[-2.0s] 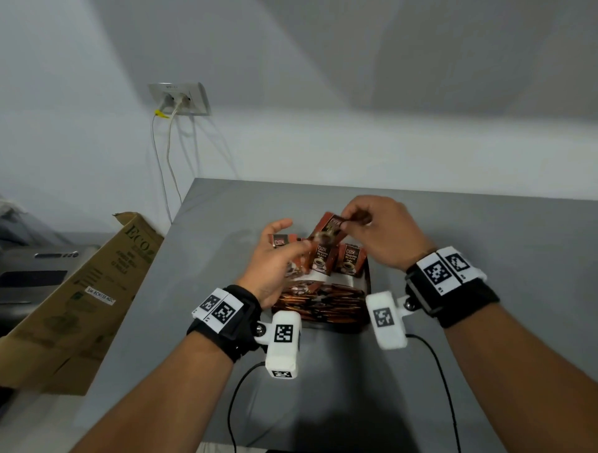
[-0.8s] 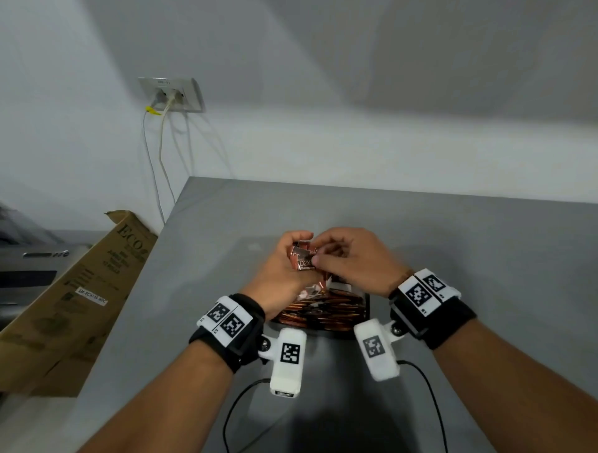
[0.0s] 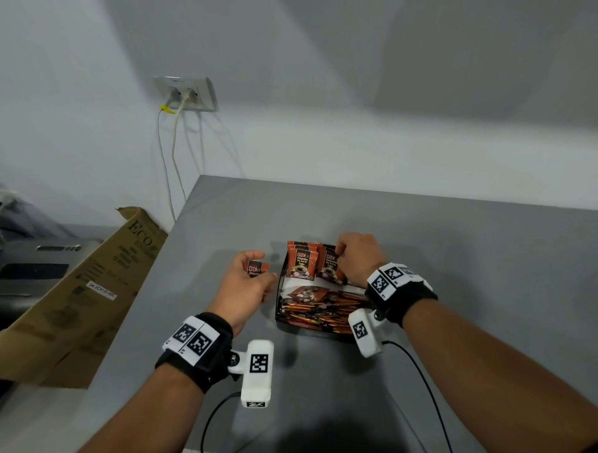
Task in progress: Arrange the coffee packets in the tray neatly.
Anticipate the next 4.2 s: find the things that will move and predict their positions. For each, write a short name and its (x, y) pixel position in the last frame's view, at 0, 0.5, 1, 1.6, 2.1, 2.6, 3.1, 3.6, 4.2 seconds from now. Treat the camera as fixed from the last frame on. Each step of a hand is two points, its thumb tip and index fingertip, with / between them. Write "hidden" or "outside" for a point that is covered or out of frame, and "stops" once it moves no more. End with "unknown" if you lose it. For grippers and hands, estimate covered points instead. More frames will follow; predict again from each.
bunch of orange coffee packets: (256, 269) (296, 267) (299, 260) (285, 267) (309, 270) hidden hidden hidden hidden
orange coffee packet: hidden hidden (365, 246) (360, 272) hidden hidden hidden hidden hidden
left hand: (273, 274)/(265, 253) (309, 275)/(303, 254) (315, 272)/(310, 248) (294, 286)/(294, 261) (318, 283)/(311, 260) (271, 276)/(267, 259) (280, 290)/(274, 275) (326, 298)/(324, 292) (318, 304)/(325, 291)
right hand: (347, 256)/(338, 258) (331, 253)/(328, 250) (376, 246)/(373, 247) (373, 271)/(364, 270) (353, 259)/(355, 252) (324, 252)/(317, 253) (331, 257)/(326, 255) (341, 304)/(344, 293) (342, 296)/(338, 288)

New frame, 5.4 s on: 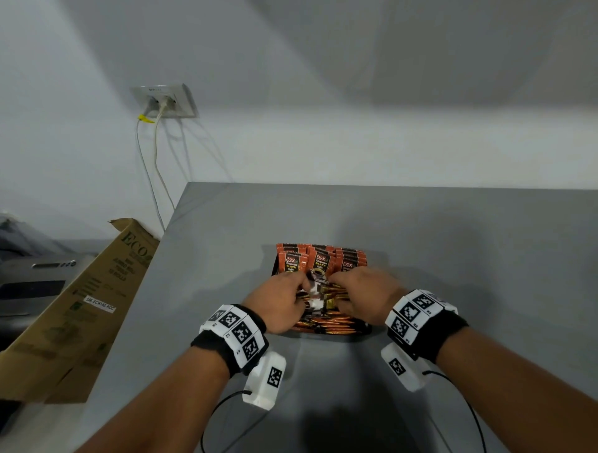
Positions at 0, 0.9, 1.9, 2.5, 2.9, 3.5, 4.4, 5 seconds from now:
bunch of orange coffee packets: (318, 294) (328, 266) (313, 273) (308, 280) (316, 278) (311, 274) (290, 262) (321, 267)
left hand: (302, 298)/(311, 287) (335, 274)/(333, 259) (326, 277)/(322, 249) (302, 259)/(310, 251) (308, 270)/(311, 249) (330, 285)/(315, 250) (306, 273)/(298, 250) (315, 281)/(339, 256)
right hand: (333, 301)/(328, 282) (332, 263)/(332, 254) (306, 292)/(310, 240) (343, 290)/(329, 286) (323, 285)/(334, 250) (329, 272)/(315, 268) (350, 258)/(341, 260) (334, 267)/(321, 278)

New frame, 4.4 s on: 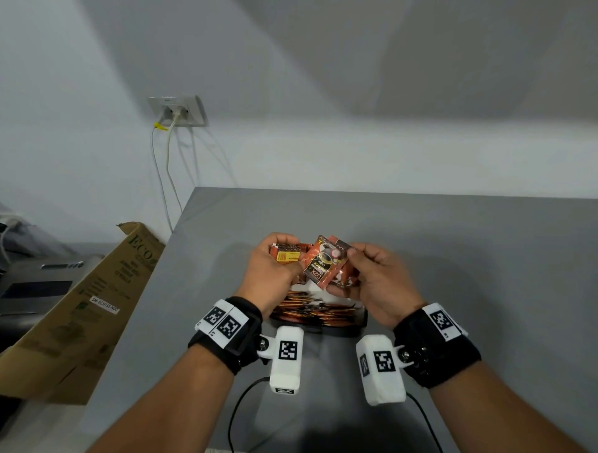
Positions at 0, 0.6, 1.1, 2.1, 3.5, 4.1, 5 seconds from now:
bunch of orange coffee packets: (292, 256) (320, 260) (304, 261) (289, 254) (296, 256) (291, 266) (323, 262)
left hand: (306, 267)/(299, 245) (315, 273)/(337, 250) (323, 274)/(315, 251) (304, 260)/(294, 240) (298, 257)/(287, 234) (286, 259)/(303, 245) (303, 271)/(304, 259)
right hand: (347, 253)/(338, 254) (332, 261)/(320, 271) (332, 276)/(324, 263) (335, 274)/(322, 261) (326, 272)/(323, 263) (344, 259)/(335, 249) (329, 272)/(332, 240)

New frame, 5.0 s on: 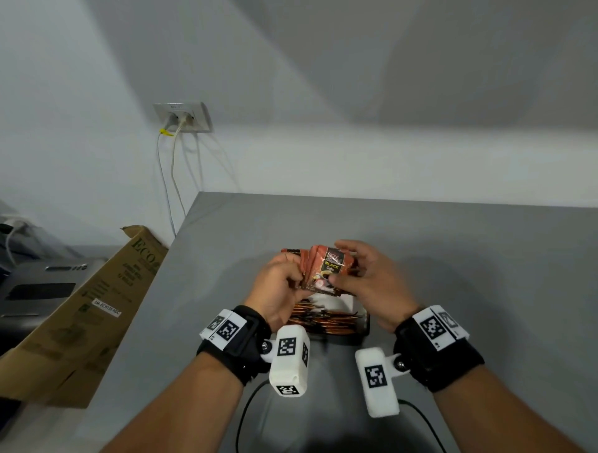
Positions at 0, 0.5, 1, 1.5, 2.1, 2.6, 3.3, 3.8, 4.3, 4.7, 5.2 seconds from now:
bunch of orange coffee packets: (325, 269) (314, 280) (314, 289) (308, 271) (269, 265) (274, 272) (276, 258) (261, 268) (266, 268) (300, 257) (265, 267)
orange coffee packet: hidden hidden hidden hidden hidden hidden (320, 262) (321, 274) (320, 275) hidden hidden
left hand: (305, 278)/(306, 265) (323, 282)/(334, 268) (326, 287)/(334, 267) (326, 291)/(319, 246) (286, 267)/(279, 247) (287, 282)/(288, 260) (298, 264)/(285, 242) (278, 274)/(271, 255) (275, 274)/(280, 257) (318, 273)/(306, 245) (278, 274)/(276, 257)
right hand: (331, 280)/(334, 247) (314, 301)/(318, 243) (310, 317)/(297, 257) (320, 270)/(312, 259) (354, 267)/(349, 262) (359, 273)/(352, 271) (330, 254)/(325, 249) (334, 264)/(325, 265) (334, 260)/(327, 260) (317, 255)/(311, 247) (334, 267)/(325, 269)

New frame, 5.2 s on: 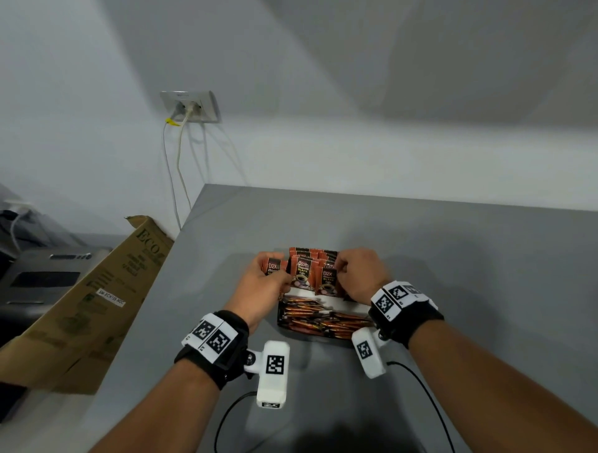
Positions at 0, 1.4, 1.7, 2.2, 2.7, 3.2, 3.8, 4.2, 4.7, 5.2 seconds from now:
bunch of orange coffee packets: (274, 267) (250, 273) (263, 274) hidden hidden hidden hidden hidden hidden hidden
bunch of orange coffee packets: hidden hidden hidden hidden hidden hidden (298, 297) (315, 256) (326, 265) (329, 277)
orange coffee packet: hidden hidden hidden (337, 250) (359, 282) hidden hidden hidden hidden hidden
left hand: (287, 275)/(286, 257) (263, 278)/(258, 268) (275, 284)/(269, 272) (294, 273)/(292, 259) (288, 284)/(290, 275) (290, 307)/(290, 279) (288, 302)/(279, 277) (305, 272)/(280, 252) (337, 266)/(345, 252) (340, 278)/(347, 264)
right hand: (345, 268)/(335, 270) (316, 272)/(313, 267) (318, 267)/(318, 262) (346, 249)/(343, 240) (375, 282)/(365, 276) (308, 301)/(307, 285) (305, 303)/(300, 284) (320, 260)/(319, 258) (324, 305)/(326, 220) (318, 308)/(311, 240)

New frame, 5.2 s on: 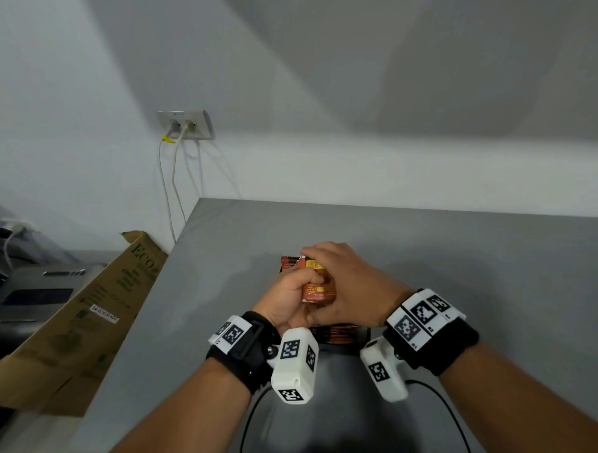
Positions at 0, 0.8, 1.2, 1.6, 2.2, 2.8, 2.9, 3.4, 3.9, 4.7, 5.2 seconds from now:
bunch of orange coffee packets: (318, 282) (309, 265) (317, 272) (289, 275) (293, 272) (277, 268) (270, 261) (294, 272) (288, 273) (294, 280) (321, 269)
left hand: (327, 283)/(335, 270) (328, 272)/(326, 256) (319, 273)/(320, 262) (305, 264)/(304, 262) (300, 272)/(304, 258) (298, 268)/(290, 250) (294, 269)/(284, 244) (301, 272)/(301, 253) (298, 248)/(299, 254) (291, 274)/(295, 264) (305, 291)/(309, 268)
right hand: (307, 312)/(299, 248) (337, 272)/(335, 267) (338, 271)/(332, 257) (334, 273)/(319, 264) (342, 262)/(333, 252) (328, 283)/(315, 271) (335, 280)/(324, 263) (344, 253)/(336, 245) (333, 254)/(324, 246) (355, 266)/(344, 252) (339, 270)/(333, 252)

